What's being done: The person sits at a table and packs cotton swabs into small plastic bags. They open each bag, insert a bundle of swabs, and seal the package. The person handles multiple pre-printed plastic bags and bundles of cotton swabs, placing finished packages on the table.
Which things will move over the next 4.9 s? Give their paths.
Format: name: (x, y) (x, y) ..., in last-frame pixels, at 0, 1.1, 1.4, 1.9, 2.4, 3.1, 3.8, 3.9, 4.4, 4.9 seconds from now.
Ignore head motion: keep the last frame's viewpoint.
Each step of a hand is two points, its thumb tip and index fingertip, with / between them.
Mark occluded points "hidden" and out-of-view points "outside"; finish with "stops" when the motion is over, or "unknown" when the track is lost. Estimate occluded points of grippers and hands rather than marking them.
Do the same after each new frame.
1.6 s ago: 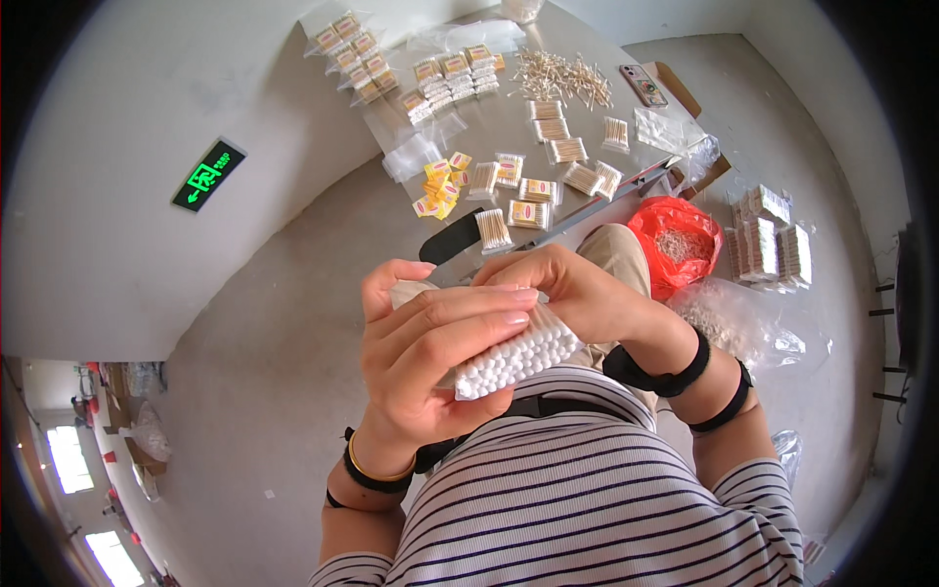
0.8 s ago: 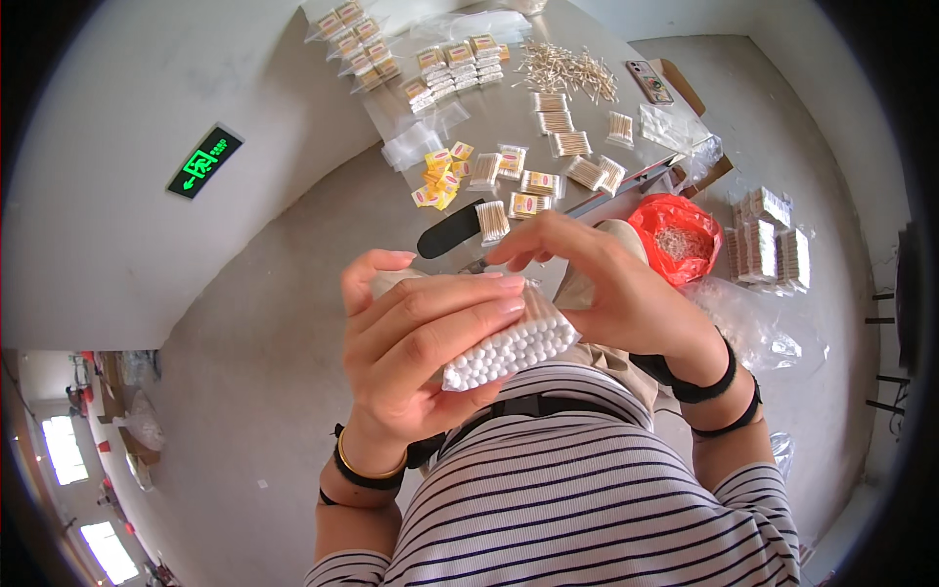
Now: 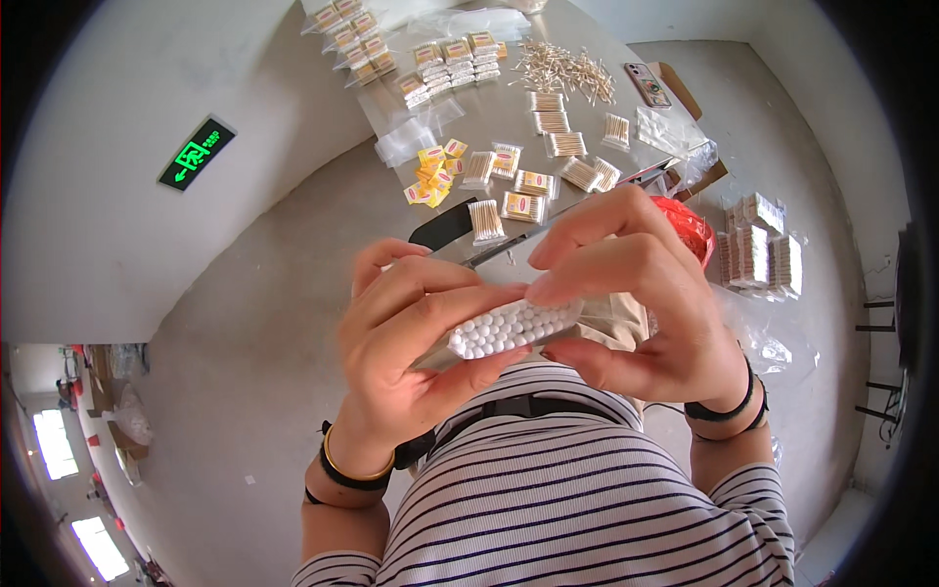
clear bag of cotton swabs with yellow label: (512, 323) (529, 300) (546, 269) (546, 260) (544, 260) (542, 262) (544, 271) (541, 270) (517, 264) (482, 285)
left hand: (520, 345)/(505, 290) (485, 296)/(476, 221) (519, 339)/(466, 206) (511, 336)/(456, 220) (504, 326)/(450, 220) (491, 321)/(485, 286) (481, 319)/(477, 312) (475, 314)/(470, 310) (516, 331)/(465, 245) (493, 302)/(490, 257)
right hand: (547, 358)/(543, 290) (549, 259)/(528, 217) (578, 236)/(569, 190) (595, 237)/(584, 184) (592, 238)/(579, 189) (582, 222)/(561, 198) (591, 251)/(585, 214) (592, 256)/(588, 216) (571, 289)/(592, 232) (541, 287)/(528, 269)

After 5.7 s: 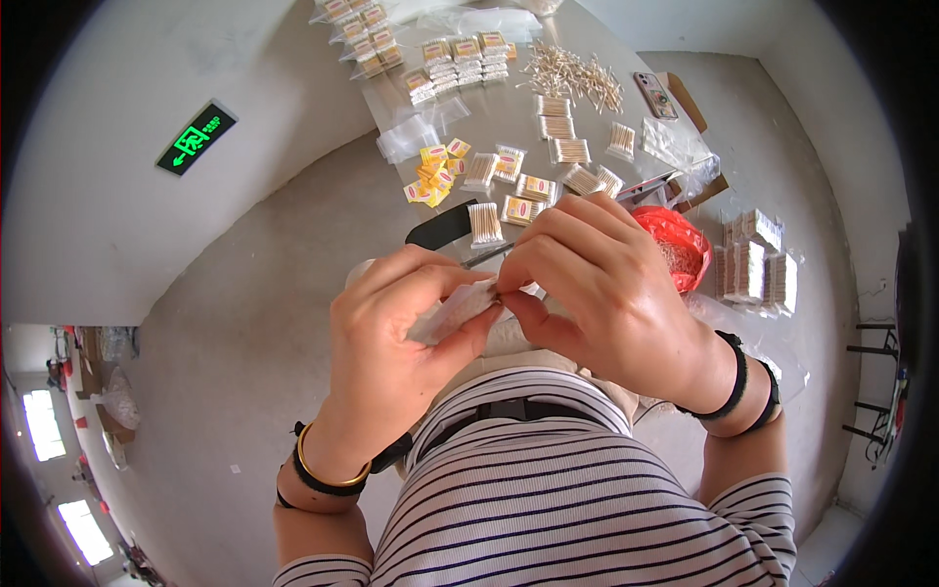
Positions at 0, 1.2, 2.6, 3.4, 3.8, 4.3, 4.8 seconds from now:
clear bag of cotton swabs with yellow label: (477, 302) (503, 294) (516, 309) (529, 305) (527, 308) (522, 319) (502, 310)
left hand: (488, 314)/(478, 282) (475, 332)/(463, 282) (512, 323)/(499, 286) (501, 342)/(494, 307) (523, 338)/(501, 300) (519, 354)/(508, 321) (487, 345)/(490, 365)
right hand: (526, 295)/(525, 282) (537, 316)/(537, 260) (523, 344)/(546, 287) (542, 358)/(544, 289) (544, 373)/(543, 303) (545, 374)/(539, 314) (546, 364)/(541, 339)

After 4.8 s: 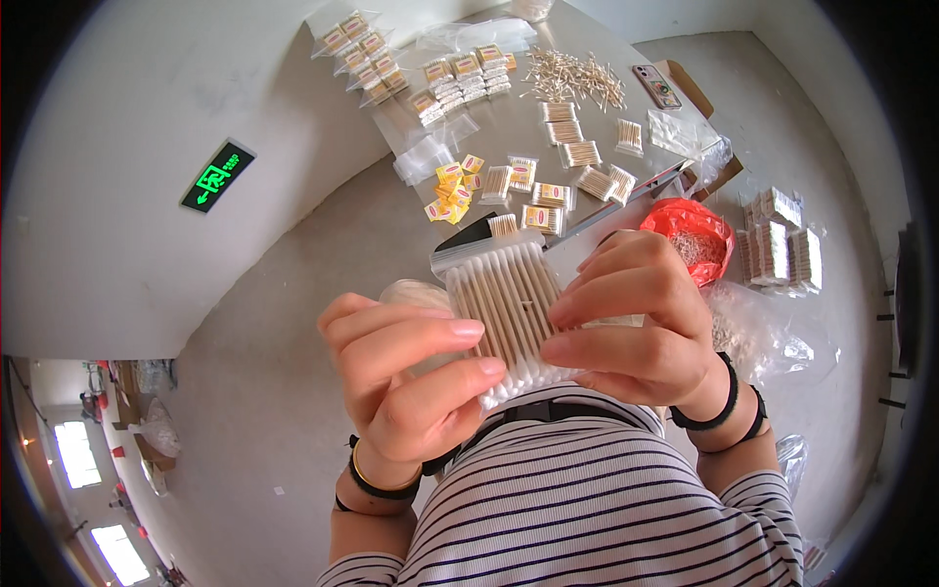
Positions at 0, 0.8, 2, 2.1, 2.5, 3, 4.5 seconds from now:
clear bag of cotton swabs with yellow label: (509, 316) (500, 319) (511, 327) (514, 328) (525, 332) (536, 363) (538, 338)
left hand: (501, 349)/(498, 365) (500, 368)/(505, 403) (514, 379)/(471, 353) (514, 377)/(471, 355) (522, 360)/(504, 357) (534, 398)/(517, 364) (519, 362)/(533, 361)
right hand: (558, 363)/(545, 338) (558, 375)/(550, 362) (544, 364)/(542, 319) (549, 363)/(548, 318) (562, 363)/(555, 336) (559, 419)/(537, 360) (570, 367)/(564, 370)

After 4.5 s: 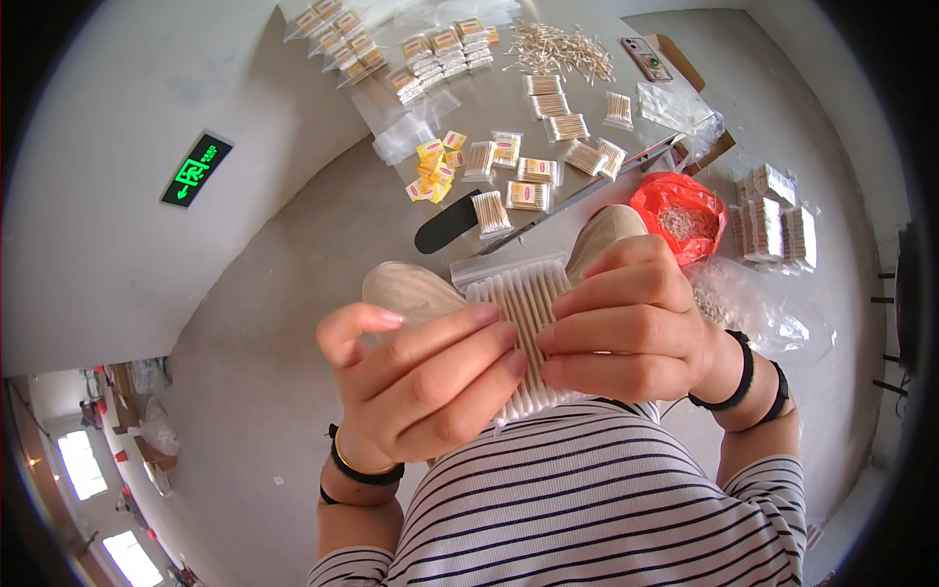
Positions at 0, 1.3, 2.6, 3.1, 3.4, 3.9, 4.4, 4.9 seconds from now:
clear bag of cotton swabs with yellow label: (524, 333) (535, 314) (525, 294) (536, 307) (528, 314) (517, 331) (467, 239) (473, 245)
left hand: (504, 360)/(518, 361) (502, 300)/(491, 224) (528, 253)/(510, 205) (539, 337)/(520, 292) (539, 341)/(517, 296) (544, 350)/(527, 310) (430, 252)/(390, 197) (445, 251)/(451, 208)
right hand: (560, 363)/(552, 369) (574, 357)/(561, 376) (563, 322)/(540, 325) (546, 328)/(528, 281) (545, 330)/(532, 287) (540, 334)/(531, 295) (526, 265)/(520, 243) (529, 174)/(544, 210)

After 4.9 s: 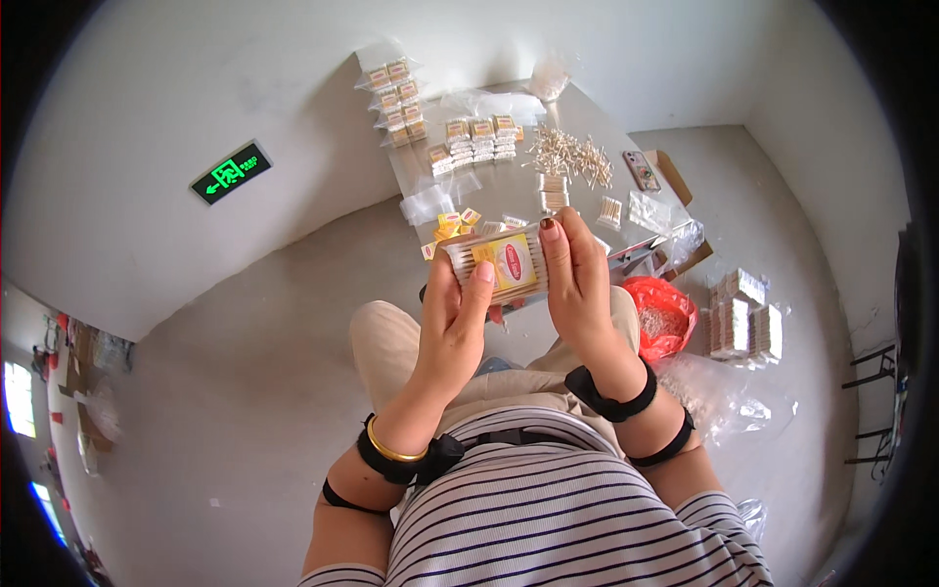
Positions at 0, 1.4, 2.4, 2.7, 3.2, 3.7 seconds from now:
clear bag of cotton swabs with yellow label: (499, 264) (521, 186) (482, 193) stops
left hand: (483, 260)/(487, 239) (468, 199)/(471, 202) (476, 179)/(468, 168) stops
right hand: (545, 220)/(549, 251) (521, 175)/(529, 182) (508, 188)/(494, 192) (500, 194)/(488, 196) (492, 194)/(484, 198) (501, 191)/(493, 184)

